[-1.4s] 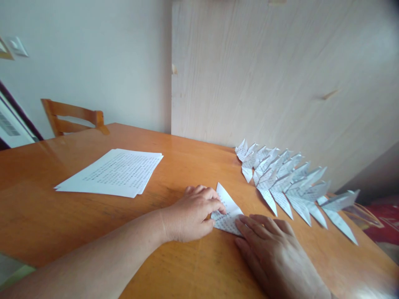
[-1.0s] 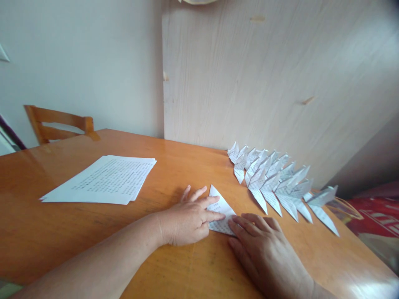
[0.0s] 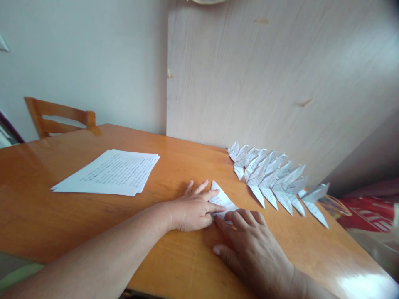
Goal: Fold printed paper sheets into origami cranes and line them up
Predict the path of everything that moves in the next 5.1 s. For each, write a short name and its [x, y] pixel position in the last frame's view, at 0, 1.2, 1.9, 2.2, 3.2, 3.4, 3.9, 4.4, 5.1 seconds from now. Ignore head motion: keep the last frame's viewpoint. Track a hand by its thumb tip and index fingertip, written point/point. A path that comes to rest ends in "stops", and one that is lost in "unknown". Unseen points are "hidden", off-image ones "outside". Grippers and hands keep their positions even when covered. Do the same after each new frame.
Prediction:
folded printed paper sheet: [223, 203] [228, 210] [223, 206] [220, 202] [217, 200] [217, 200] [217, 201] [219, 204] [224, 209]
left hand: [209, 218]/[227, 213] [206, 215]/[227, 212] [208, 218]/[227, 212] [208, 218]/[227, 215] [211, 214]/[217, 208] stops
right hand: [215, 248]/[214, 224] [257, 261]/[253, 238] [236, 218]/[233, 222] [222, 221]/[223, 221] [214, 219]/[220, 223] [212, 219]/[220, 224] [216, 221]/[222, 224] [221, 224]/[226, 223] [244, 232]/[249, 229]

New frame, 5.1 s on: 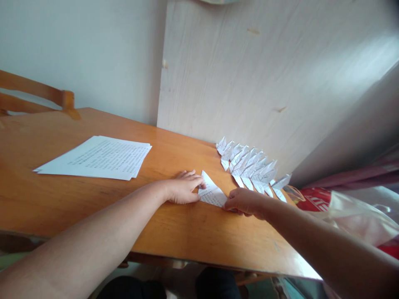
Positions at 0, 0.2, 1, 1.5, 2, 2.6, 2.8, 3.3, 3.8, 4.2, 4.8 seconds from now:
folded printed paper sheet: [212, 193] [213, 193] [216, 195] [216, 195] [214, 194] [228, 236] [222, 267] outside outside outside outside
left hand: [200, 199]/[205, 191] [200, 199]/[205, 191] [200, 197]/[203, 192] [198, 194]/[203, 189] [201, 188]/[204, 179] [219, 295]/[228, 235] [198, 283]/[220, 275] outside outside outside outside
right hand: [227, 211]/[231, 208] [230, 211]/[235, 209] [244, 216]/[246, 212] [247, 209]/[248, 208] [250, 206]/[249, 205] [251, 206]/[250, 205] [255, 207]/[254, 207] [258, 260]/[251, 261] outside outside unknown

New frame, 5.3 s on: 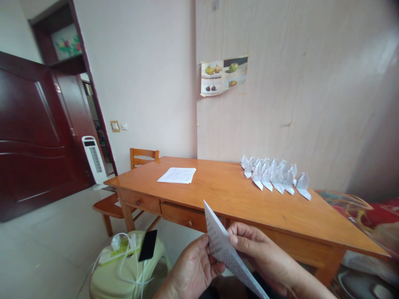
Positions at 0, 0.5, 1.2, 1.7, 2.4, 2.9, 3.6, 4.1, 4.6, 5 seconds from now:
folded printed paper sheet: [224, 246] [223, 247] [227, 243] [222, 234] [221, 231] [220, 233] [226, 238] [226, 242] [218, 238] [220, 242]
left hand: [209, 236]/[220, 236] [211, 236]/[224, 240] [211, 236]/[215, 235] [207, 230]/[210, 226] [224, 257]/[211, 220] [224, 256]/[214, 223] [227, 265]/[214, 221] [215, 252]/[215, 227] [199, 236]/[208, 229] [201, 240]/[210, 231]
right hand: [231, 238]/[233, 244] [231, 243]/[231, 249] [234, 232]/[239, 231] [231, 250]/[230, 251] [230, 244]/[227, 247] [227, 246]/[230, 248] [230, 260]/[225, 237] [238, 286]/[224, 233] [235, 297]/[222, 240] [224, 284]/[215, 257]

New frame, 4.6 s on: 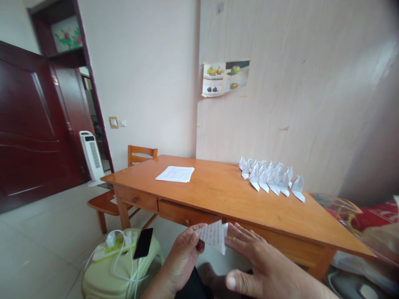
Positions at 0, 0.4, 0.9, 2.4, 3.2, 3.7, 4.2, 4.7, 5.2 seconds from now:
folded printed paper sheet: [215, 236] [217, 240] [226, 252] [221, 241] [207, 253] [224, 255] [229, 259] [228, 263] [227, 264]
left hand: [196, 233]/[205, 227] [198, 237]/[207, 229] [207, 251]/[213, 231] [207, 237]/[214, 228] [198, 232]/[208, 224] [200, 233]/[209, 222] [199, 234]/[208, 228] [201, 239]/[210, 233] [202, 233]/[209, 230]
right hand: [231, 292]/[219, 237] [220, 279]/[212, 253] unknown

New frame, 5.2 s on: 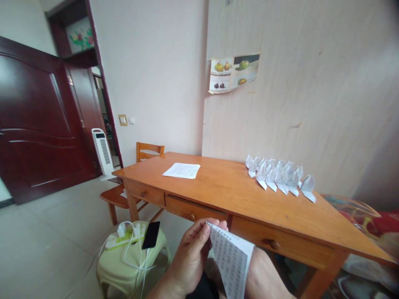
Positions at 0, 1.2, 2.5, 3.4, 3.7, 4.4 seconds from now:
folded printed paper sheet: [233, 257] [224, 241] [224, 252] [229, 215] [232, 196] [236, 193]
left hand: [209, 226]/[215, 224] [207, 223]/[209, 218] [206, 226]/[210, 233] [214, 208]/[213, 209] [216, 191]/[217, 192] [224, 195]/[225, 195]
right hand: [221, 259]/[217, 262] [234, 234]/[231, 238] [237, 226]/[237, 240] [265, 207]/[259, 210] [260, 212]/[258, 213] [252, 210]/[247, 207]

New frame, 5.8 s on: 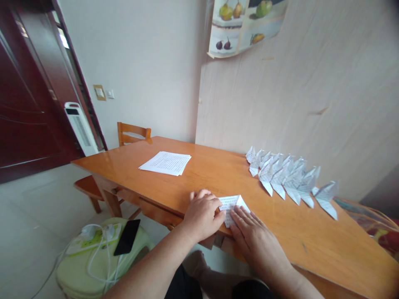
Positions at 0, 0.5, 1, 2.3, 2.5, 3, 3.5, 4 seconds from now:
left hand: [224, 211]/[224, 209] [228, 219]/[223, 210] [229, 226]/[223, 209] [231, 226]/[222, 207] [230, 226]/[222, 207] [231, 226]/[222, 208] [232, 230]/[219, 204] [220, 207]/[216, 196]
right hand: [232, 228]/[228, 212] [238, 243]/[231, 222] [239, 249]/[232, 226] [252, 247]/[253, 220] [254, 231]/[254, 216] [234, 216]/[231, 206] [232, 218]/[235, 203] [227, 220]/[235, 203]

